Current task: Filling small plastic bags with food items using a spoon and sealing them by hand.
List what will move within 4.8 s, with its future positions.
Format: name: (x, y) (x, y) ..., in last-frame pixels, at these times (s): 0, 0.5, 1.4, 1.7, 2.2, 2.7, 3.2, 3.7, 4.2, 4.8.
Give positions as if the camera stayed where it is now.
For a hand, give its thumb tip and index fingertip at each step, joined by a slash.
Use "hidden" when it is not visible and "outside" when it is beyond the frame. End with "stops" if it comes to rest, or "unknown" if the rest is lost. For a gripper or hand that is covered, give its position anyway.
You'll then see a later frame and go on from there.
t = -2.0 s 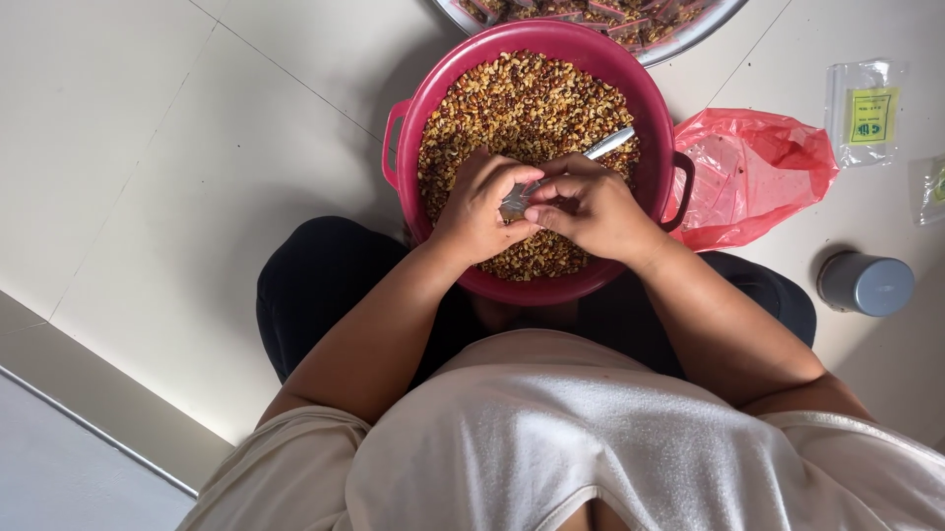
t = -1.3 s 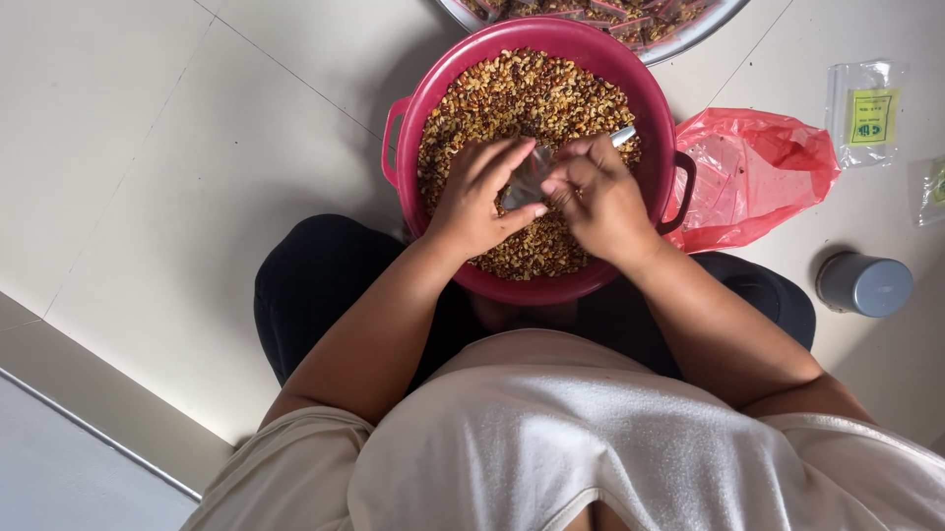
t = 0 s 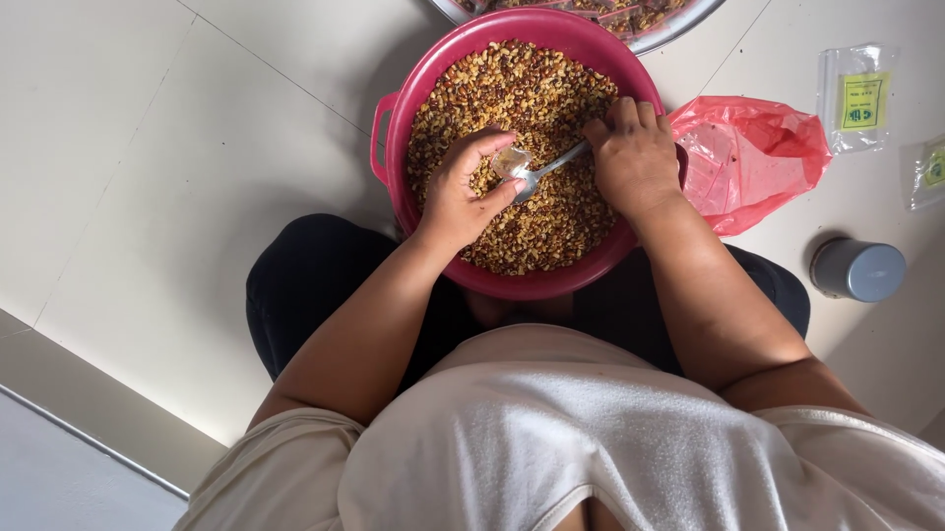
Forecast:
metal spoon: (561, 159) (580, 150) (604, 112) (587, 134) (644, 121) (622, 131) (617, 137) (612, 145) (604, 161) (577, 129)
small clear zip bag: (508, 164) (494, 154) (497, 154) (493, 156) (505, 173) (504, 178) (502, 182) (505, 182) (507, 183) (498, 171)
left hand: (517, 180)/(509, 133) (507, 173)/(493, 128) (508, 172)/(495, 132) (507, 172)/(496, 132) (523, 191)/(511, 146) (530, 194)/(517, 149) (530, 195)/(519, 149) (530, 196)/(522, 149) (532, 198)/(524, 154) (523, 186)/(510, 139)
right hand: (598, 142)/(594, 134) (613, 143)/(618, 123) (646, 76)/(650, 89) (622, 93)/(624, 102) (723, 69)/(712, 74) (699, 88)/(689, 87) (689, 104)/(683, 91) (686, 123)/(682, 106) (664, 167)/(671, 137) (633, 89)/(633, 96)

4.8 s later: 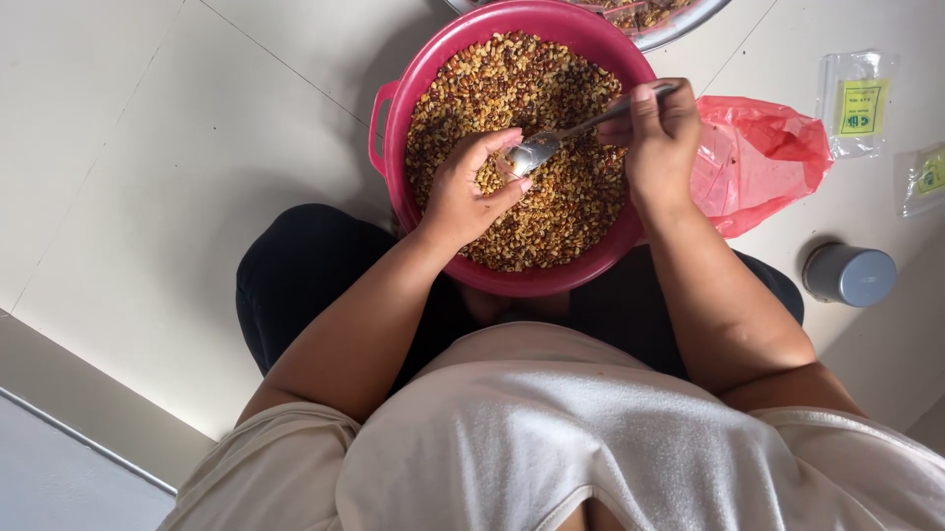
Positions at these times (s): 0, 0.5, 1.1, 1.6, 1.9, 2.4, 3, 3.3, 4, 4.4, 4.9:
metal spoon: (586, 125) (560, 163) (613, 152) (642, 127) (635, 135) (634, 139) (630, 152) (622, 167) (661, 106) (631, 145) (622, 156)
small clear zip bag: (502, 165) (508, 164) (507, 163) (513, 178) (510, 182) (512, 182) (512, 183) (515, 185) (512, 172) stops
left hand: (527, 182)/(516, 134) (524, 180)/(517, 129) (522, 182)/(513, 136) (534, 196)/(526, 145) (534, 196)/(530, 146) (534, 198)/(532, 149) (534, 199)/(531, 149) (532, 200)/(532, 147) (527, 188)/(523, 145) stops
right hand: (641, 87)/(641, 95) (591, 116)/(586, 130) (661, 86)/(658, 91) (724, 79)/(716, 84) (716, 90)/(707, 89) (707, 104)/(702, 96) (687, 133)/(697, 112) (656, 175)/(676, 133) (718, 62)/(725, 66) (662, 93)/(666, 96) (649, 99)/(656, 99)

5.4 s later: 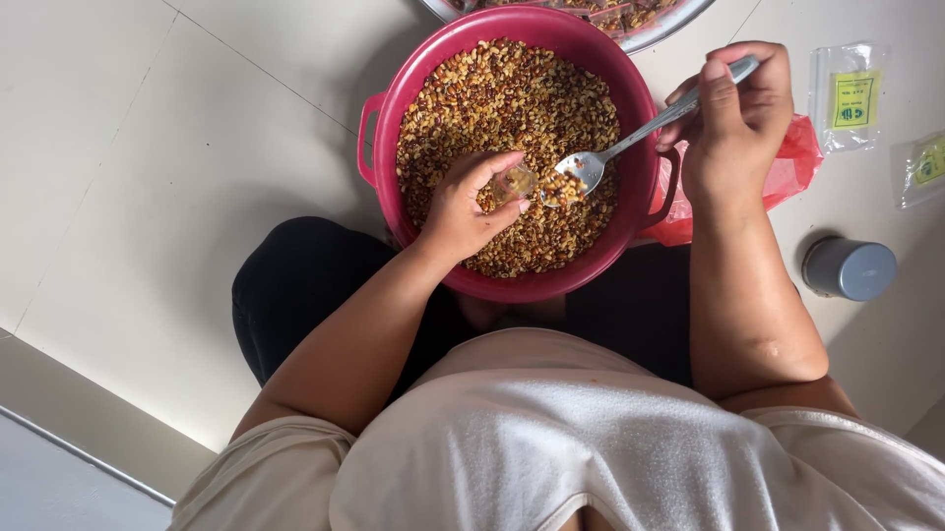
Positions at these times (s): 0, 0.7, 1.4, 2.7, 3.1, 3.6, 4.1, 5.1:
metal spoon: (642, 133) (633, 137) (625, 146) (644, 129) (572, 155) (555, 144) stops
left hand: (524, 200)/(518, 155) (531, 208)/(525, 158) (529, 206)/(526, 158) (524, 196)/(521, 157) (532, 211)/(529, 159) (532, 213)/(529, 170) (528, 205)/(525, 186) (521, 190)/(525, 179)
right hand: (715, 60)/(717, 65) (707, 87)/(714, 90) (692, 110)/(700, 104) (709, 80)/(708, 74) (582, 153)/(579, 162) (550, 185)/(552, 184) (541, 185)/(548, 166) (536, 184)/(540, 187)

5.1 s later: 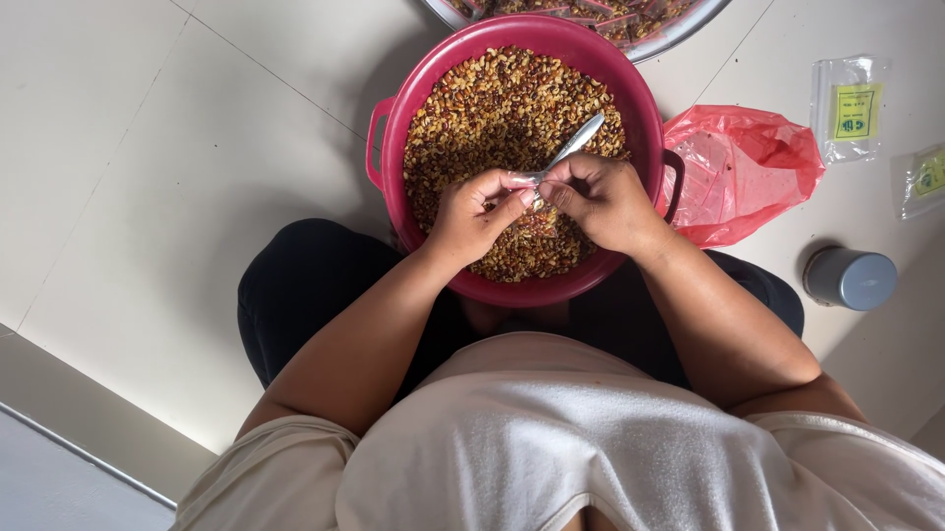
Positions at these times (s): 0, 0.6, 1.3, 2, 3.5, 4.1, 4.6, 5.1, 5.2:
small clear zip bag: (526, 189) (532, 191) (528, 193) (529, 192) (545, 173) outside outside stops
left hand: (527, 194)/(531, 184) (526, 193)/(531, 186) (523, 192)/(527, 192) (523, 190)/(524, 191) (523, 189)/(525, 163) (547, 230)/(558, 217) (545, 224)/(554, 211) (521, 239)/(525, 226) (508, 249)/(512, 231)
right hand: (542, 188)/(545, 192) (537, 190)/(540, 187) (534, 197)/(536, 191) (533, 199)/(536, 194) (565, 159)/(562, 161) outside outside (748, 203)/(734, 192) (727, 199)/(723, 178)

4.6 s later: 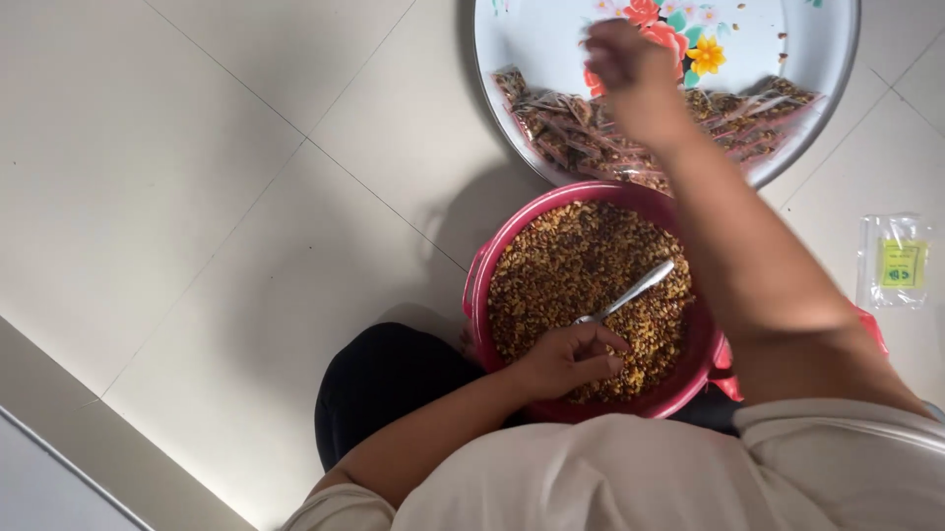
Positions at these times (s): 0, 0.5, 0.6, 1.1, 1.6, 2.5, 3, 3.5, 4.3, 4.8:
small clear zip bag: hidden hidden hidden hidden hidden (719, 378) (661, 406) (641, 372) (620, 321) (620, 328)
left hand: (617, 365)/(623, 350) (597, 382)/(600, 369) (587, 394)/(590, 376) (551, 436)/(564, 429) (536, 486)/(554, 475) (690, 499)/(700, 459) (658, 403)/(641, 407) (617, 354)/(615, 347) (619, 349)/(603, 359) (628, 364)/(611, 374)
right hand: (595, 56)/(587, 36) (806, 359)/(791, 344) (783, 348)/(778, 325) (735, 328)/(754, 287) (785, 324)/(787, 324) (739, 375)/(761, 354) (669, 394)/(674, 351) (643, 356)/(642, 304) (632, 337)/(647, 338) (619, 342)/(638, 333)

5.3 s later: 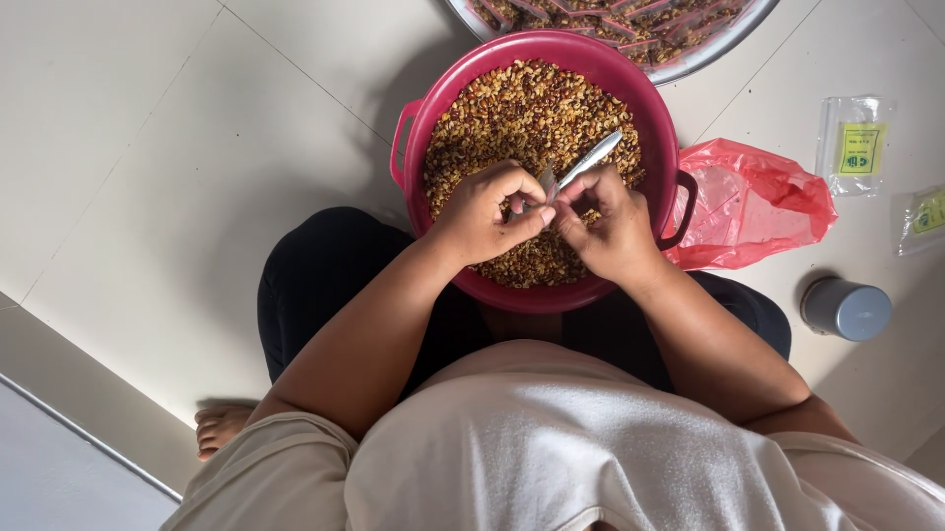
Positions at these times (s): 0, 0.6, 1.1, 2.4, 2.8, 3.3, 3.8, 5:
metal spoon: (569, 177) (569, 177) (569, 177) (569, 177) (569, 177) (569, 177) (561, 180) (576, 95)
small clear zip bag: (548, 187) (543, 203) (538, 217) (543, 213) (548, 212) (552, 221) (523, 166) (568, 238)
left hand: (549, 212)/(540, 204) (530, 203)/(518, 215) (551, 250)/(561, 182) (558, 231)/(569, 189) (563, 230)/(569, 183) (570, 239)/(579, 188) (538, 184)/(528, 130) (580, 263)/(591, 216)
right hand: (559, 205)/(575, 192) (556, 211)/(545, 208) (558, 222)/(558, 224) (561, 207)/(580, 189) (564, 208)/(583, 179) (568, 201)/(590, 170) (600, 169)/(590, 150) (612, 110)/(619, 97)

